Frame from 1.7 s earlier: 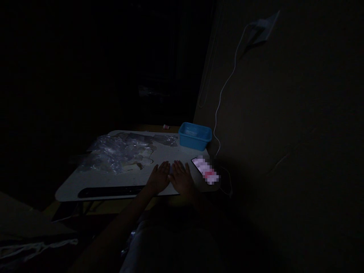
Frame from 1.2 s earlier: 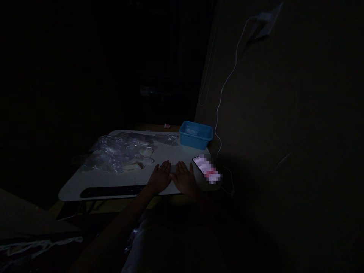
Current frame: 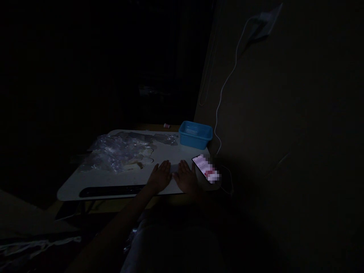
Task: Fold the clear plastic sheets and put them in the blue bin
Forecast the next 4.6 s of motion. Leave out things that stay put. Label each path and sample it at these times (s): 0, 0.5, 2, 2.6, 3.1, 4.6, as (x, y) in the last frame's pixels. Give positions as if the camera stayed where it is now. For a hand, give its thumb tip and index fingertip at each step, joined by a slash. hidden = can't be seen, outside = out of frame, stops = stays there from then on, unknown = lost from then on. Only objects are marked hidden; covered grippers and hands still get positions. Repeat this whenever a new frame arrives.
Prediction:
left hand: (170, 174)/(171, 164) (170, 173)/(171, 164) (168, 167)/(169, 160) (168, 175)/(171, 165) (170, 174)/(171, 164) (171, 172)/(173, 163)
right hand: (173, 174)/(178, 164) (182, 172)/(182, 162) (183, 175)/(178, 167) (168, 177)/(170, 166) (174, 175)/(177, 165) (183, 175)/(183, 161)

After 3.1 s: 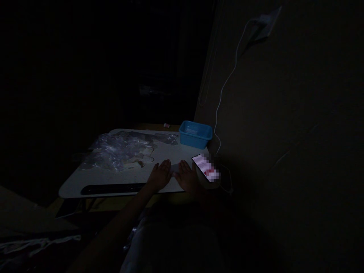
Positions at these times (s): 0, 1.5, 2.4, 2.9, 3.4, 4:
left hand: (170, 172)/(171, 164) (171, 171)/(173, 162) (169, 169)/(170, 164) (164, 169)/(170, 163) (166, 165)/(171, 162) (166, 166)/(167, 168)
right hand: (174, 174)/(177, 164) (183, 174)/(183, 160) (183, 176)/(180, 167) (176, 173)/(172, 170) (178, 170)/(174, 169) (181, 167)/(179, 160)

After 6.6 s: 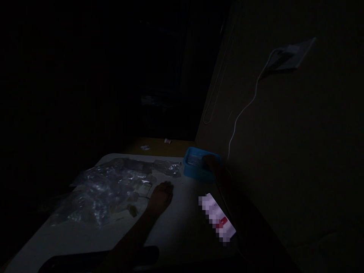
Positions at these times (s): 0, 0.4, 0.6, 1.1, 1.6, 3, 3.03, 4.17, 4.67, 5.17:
clear plastic glove: (167, 168) (167, 168) (163, 169) (157, 172) (164, 188) (176, 213) (177, 209) (180, 203) (179, 205) (183, 207)
left hand: (170, 192)/(174, 187) (166, 187)/(169, 182) (145, 181)/(151, 175) (134, 190)/(141, 184) (157, 193)/(160, 185) (169, 219)/(166, 206) (168, 217)/(166, 203) (167, 217)/(161, 194) (165, 213)/(164, 206) (167, 219)/(168, 204)

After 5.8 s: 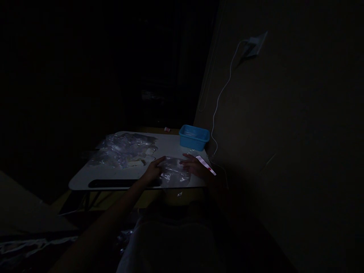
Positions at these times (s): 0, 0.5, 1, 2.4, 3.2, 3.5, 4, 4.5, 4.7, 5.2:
left hand: (161, 170)/(166, 158) (164, 168)/(166, 164) (162, 166)/(165, 158) (163, 176)/(164, 177) (171, 178)/(167, 164) (171, 179)/(167, 164) (171, 183)/(169, 167) stops
right hand: (183, 165)/(182, 156) (184, 163)/(182, 158) (183, 170)/(178, 164) (183, 167)/(182, 170) (182, 166)/(183, 162) unknown

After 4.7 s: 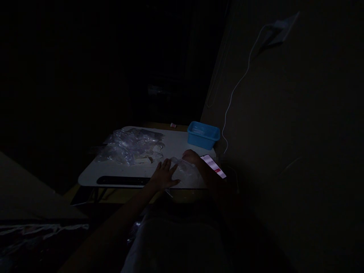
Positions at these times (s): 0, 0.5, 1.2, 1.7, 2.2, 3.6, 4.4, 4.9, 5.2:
clear plastic glove: (183, 171) (183, 172) (184, 170) (183, 170) (182, 170) (178, 166) (178, 164) stops
right hand: (181, 160)/(181, 159) (181, 164)/(179, 163) (179, 158)/(177, 156) (185, 154)/(183, 155) (188, 158)/(186, 154) (183, 169)/(181, 162) stops

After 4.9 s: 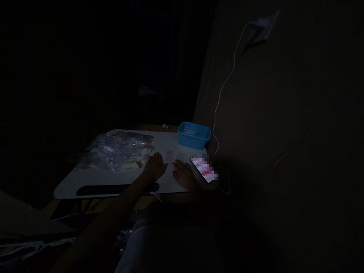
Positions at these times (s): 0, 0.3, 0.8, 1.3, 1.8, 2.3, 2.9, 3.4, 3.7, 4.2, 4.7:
left hand: (166, 164)/(162, 156) (172, 173)/(169, 165) (170, 174)/(166, 164) (168, 176)/(164, 166) (168, 177)/(165, 166) (170, 178)/(167, 167) (173, 180)/(170, 168) (175, 173)/(171, 163) (161, 163)/(164, 158) (168, 196)/(175, 188) (151, 192)/(158, 189)
right hand: (173, 172)/(172, 164) (175, 170)/(173, 162) (177, 177)/(178, 167) (177, 174)/(177, 165) (174, 164)/(175, 156) (171, 168)/(168, 162) (170, 158)/(168, 155) (183, 173)/(180, 165) stops

